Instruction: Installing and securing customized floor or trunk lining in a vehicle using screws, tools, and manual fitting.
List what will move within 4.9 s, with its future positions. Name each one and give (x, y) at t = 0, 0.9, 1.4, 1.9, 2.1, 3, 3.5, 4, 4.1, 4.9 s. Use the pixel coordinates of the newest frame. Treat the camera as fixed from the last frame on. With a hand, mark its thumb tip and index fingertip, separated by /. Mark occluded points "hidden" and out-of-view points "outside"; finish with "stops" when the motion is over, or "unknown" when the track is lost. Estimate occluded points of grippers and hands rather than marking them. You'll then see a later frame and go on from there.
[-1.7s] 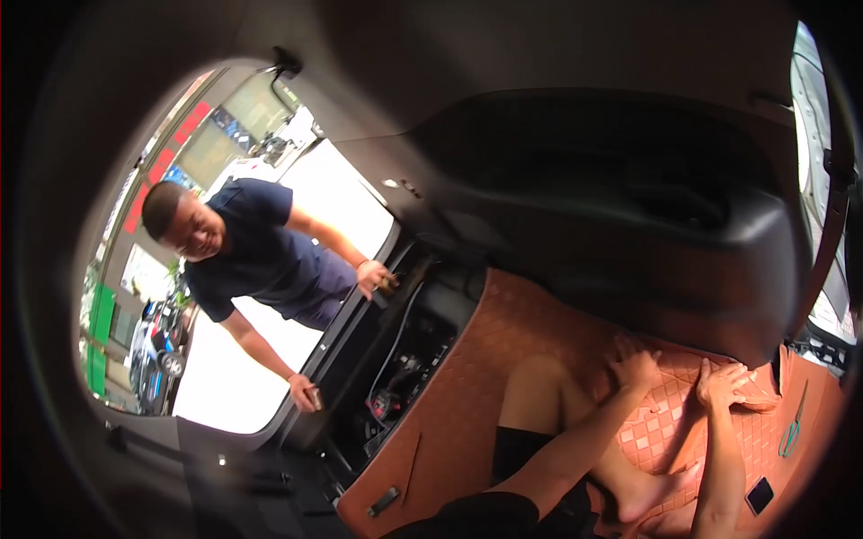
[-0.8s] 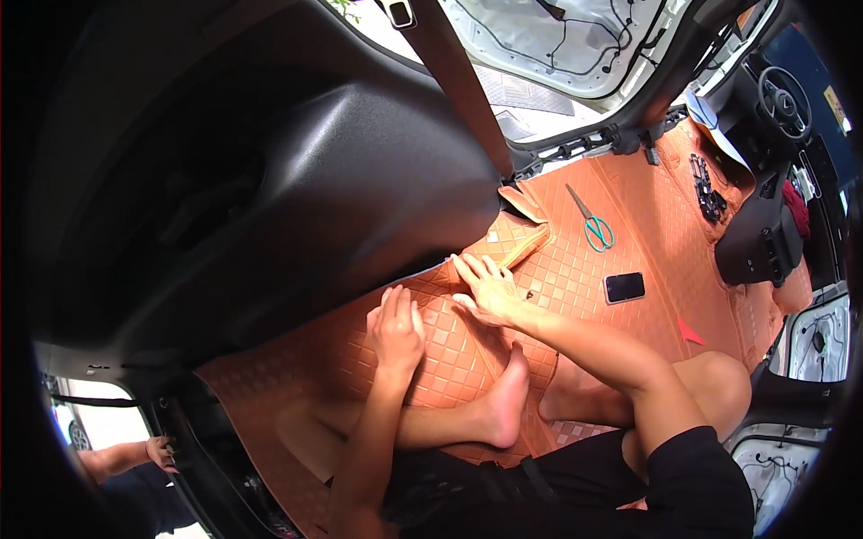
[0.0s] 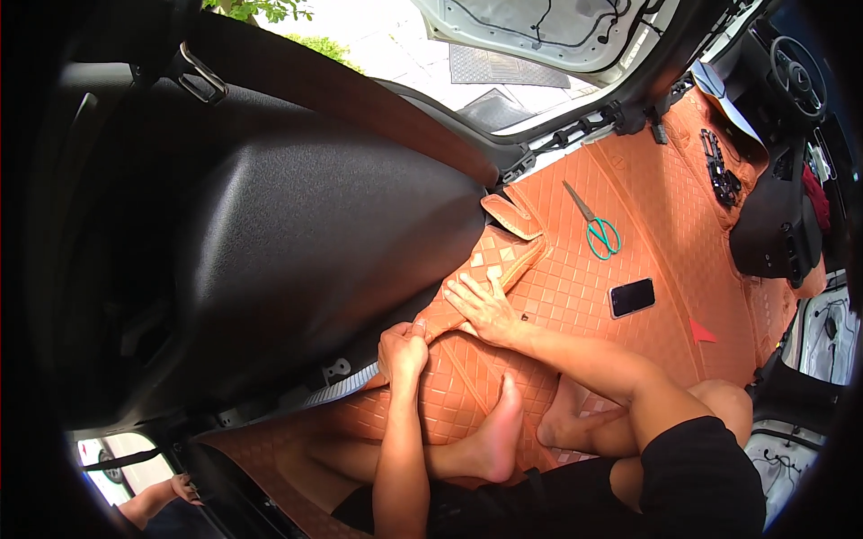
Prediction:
orange quilted trunk liner: (438, 364) (436, 389) (373, 382) stops
flat metal pry tool: outside outside outside outside outside (489, 412) (471, 407) (468, 399) (469, 400) (473, 412)
left hand: (420, 322)/(417, 334) (422, 327)/(404, 318) outside outside outside (472, 423)/(471, 415) (456, 422)/(454, 414) (455, 416)/(451, 409) (458, 416)/(454, 409) (462, 427)/(459, 419)
right hand: (458, 327)/(449, 291) (604, 320)/(610, 307) (550, 366)/(547, 353) (539, 340)/(538, 328) (521, 340)/(519, 328) (553, 361)/(552, 347) (578, 423)/(575, 403) (524, 324)/(527, 314) (523, 327)/(524, 319) (552, 338)/(550, 322)

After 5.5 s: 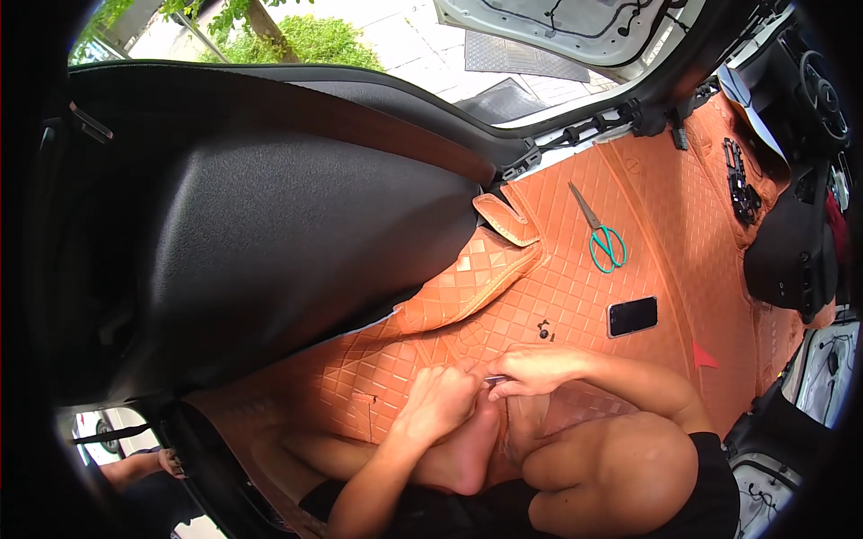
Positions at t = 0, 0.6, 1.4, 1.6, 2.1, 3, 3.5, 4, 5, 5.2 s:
orange quilted trunk liner: (378, 371) (414, 370) (428, 281) (440, 271) (405, 359) (408, 346) stops
flat metal pry tool: (494, 381) (515, 319) (501, 326) (501, 344) stops
green cordless drill: hidden hidden (649, 490) (649, 490) (647, 482) (600, 172) (579, 163) (577, 163) (566, 156) (566, 155)
left hand: (477, 387)/(477, 379) (421, 319)/(398, 327) (402, 295)/(381, 290) (402, 301)/(382, 289) (400, 321)/(388, 298) (494, 270)/(484, 249) stops
right hand: (489, 396)/(494, 386) (521, 337)/(521, 342) (490, 356)/(494, 356) (614, 422)/(614, 418) (637, 493)/(653, 480) (602, 191)/(596, 186) (579, 176)/(573, 173) (578, 177)/(571, 173) (572, 173)/(573, 174) (571, 171)/(571, 172)

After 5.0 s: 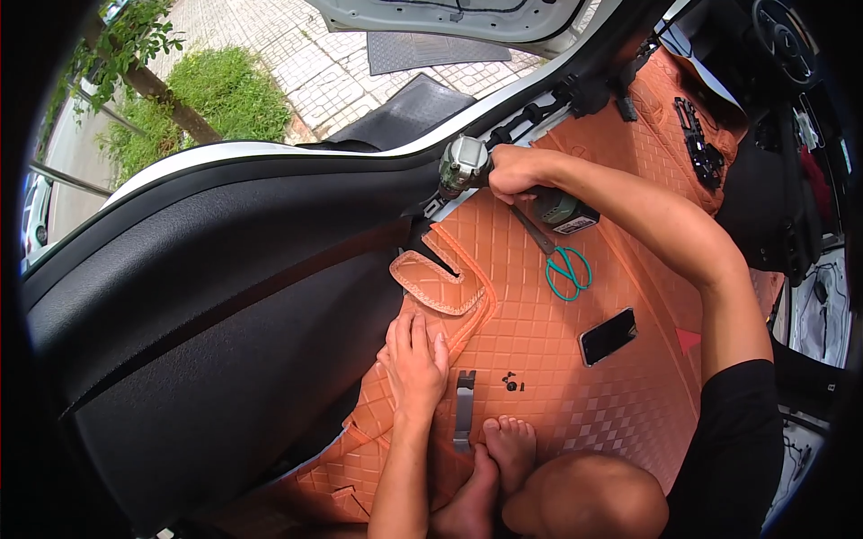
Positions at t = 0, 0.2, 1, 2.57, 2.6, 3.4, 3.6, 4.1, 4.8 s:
orange quilted trunk liner: (369, 438) (369, 438) (369, 438) (369, 438) (369, 438) (369, 438) (369, 438) (369, 438) (383, 479)
green cordless drill: (499, 179) (498, 179) (487, 174) (492, 171) (492, 171) (652, 230) (662, 259) (656, 275) (661, 286)
small dark screw: hidden hidden hidden hidden hidden (524, 337) (509, 401) stops
left hand: (438, 340)/(420, 318) (437, 340)/(422, 319) (437, 340)/(422, 319) (449, 205)/(441, 210) (449, 205)/(441, 211) (527, 334)/(518, 333) (516, 401)/(505, 401) (419, 434)/(399, 426) (366, 416)/(356, 417)
right hand: (509, 196)/(512, 197) (508, 195)/(508, 196) (474, 184)/(489, 176) (481, 189)/(494, 186) (483, 190)/(491, 186) (654, 239)/(654, 216) (663, 270)/(669, 247) (655, 278)/(658, 251) (455, 408)/(481, 401)

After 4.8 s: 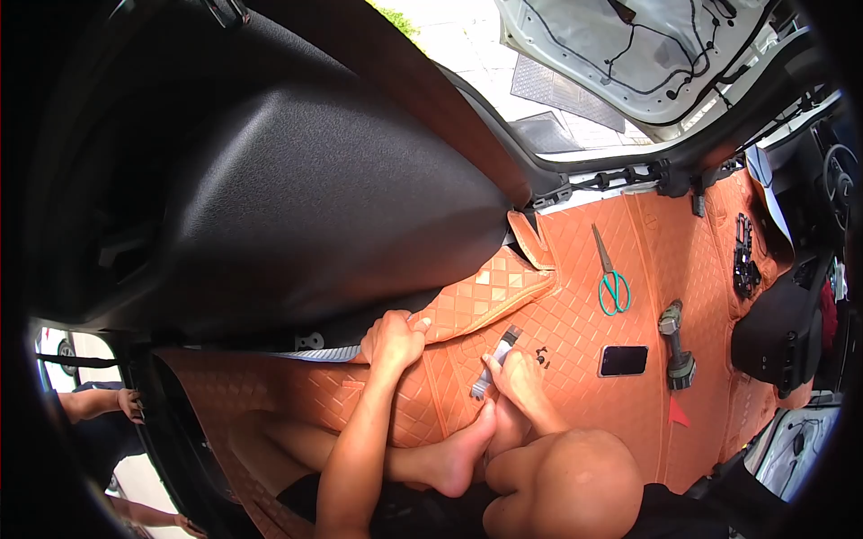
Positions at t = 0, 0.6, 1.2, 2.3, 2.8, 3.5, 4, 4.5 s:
orange quilted trunk liner: (398, 391) (411, 384) (413, 390) (384, 390) (391, 388) (391, 390) (390, 387) (385, 373)
flat metal pry tool: (495, 362) (517, 367) (481, 314) (467, 320) (467, 318) (467, 317) (470, 314) (508, 296)
left hand: (426, 322)/(412, 323) (421, 319)/(413, 324) (419, 320)/(414, 326) (423, 316)/(417, 323) (439, 302)/(427, 321) (440, 309)/(421, 320) (422, 309)/(414, 318) (421, 301)/(412, 311)
right hand: (488, 359)/(508, 366) (513, 362)/(511, 356) (473, 305)/(482, 319) (448, 323)/(456, 330) (450, 323)/(455, 327) (449, 324)/(452, 326) (453, 323)/(459, 332) (485, 306)/(504, 322)

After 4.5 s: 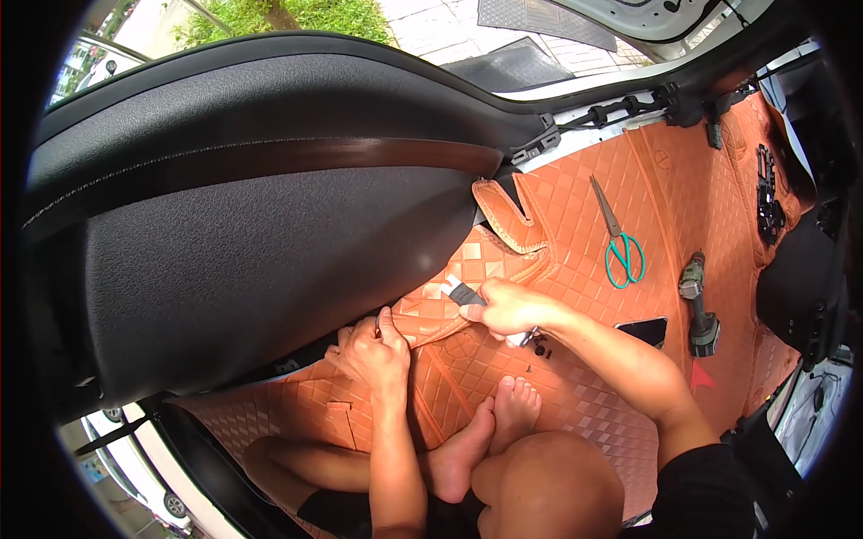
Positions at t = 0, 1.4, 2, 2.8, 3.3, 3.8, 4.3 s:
orange quilted trunk liner: (361, 398) (369, 403) (334, 410) (327, 410) (327, 409) (331, 409) (333, 416)
flat metal pry tool: (479, 307) (439, 348) (435, 357) (436, 368) (411, 347) (400, 335) (395, 337)
left hand: (386, 312)/(379, 322) (367, 358)/(341, 359) (289, 376)/(277, 372) (377, 349)/(364, 353) (364, 331)/(352, 337) (361, 325)/(351, 333) (363, 324)/(344, 331)
right hand: (460, 310)/(485, 326) (426, 349)/(451, 364) (428, 369)/(446, 361) (424, 368)/(439, 376) (398, 342)/(420, 359) (383, 329)/(407, 344) (376, 335)/(391, 331)

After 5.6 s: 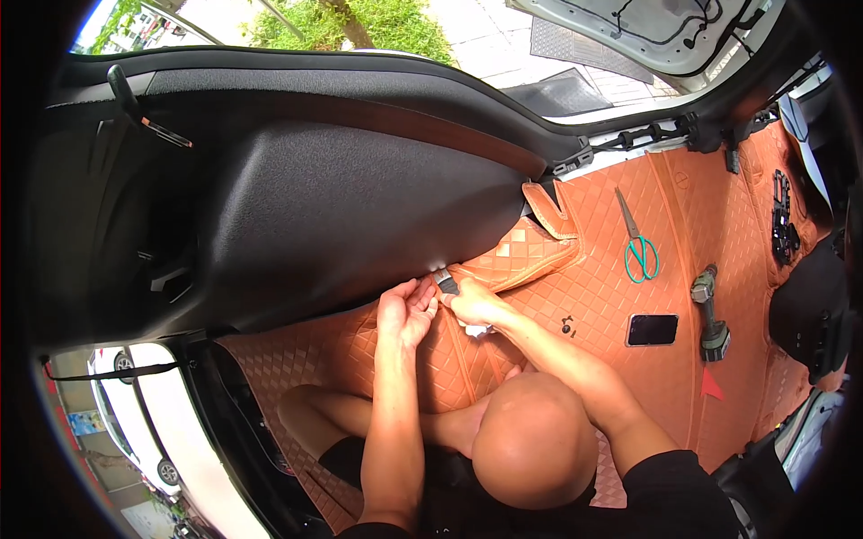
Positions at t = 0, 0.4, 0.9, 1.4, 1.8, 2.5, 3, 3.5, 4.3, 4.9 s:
orange quilted trunk liner: (371, 353) (373, 350) (365, 352) (378, 349) (385, 346) (407, 325) (400, 317) (402, 319) (401, 325) (398, 328)
flat metal pry tool: (456, 296) (457, 298) (472, 302) (504, 298) (494, 288) (483, 293) (476, 297) (467, 301) stops
left hand: (411, 280)/(424, 277) (413, 274)/(422, 272) (408, 272)/(422, 265) (396, 284)/(427, 267) (403, 289)/(426, 266) (429, 302)/(429, 268) (429, 310)/(431, 271) stops
right hand: (446, 298)/(457, 308) (445, 299)/(459, 315) (463, 301)/(484, 315) (492, 299)/(503, 310) (485, 283)/(501, 304) (475, 290)/(485, 312) (470, 293)/(481, 318) (461, 305)/(463, 316) (452, 309)/(454, 317) (456, 294)/(456, 308)

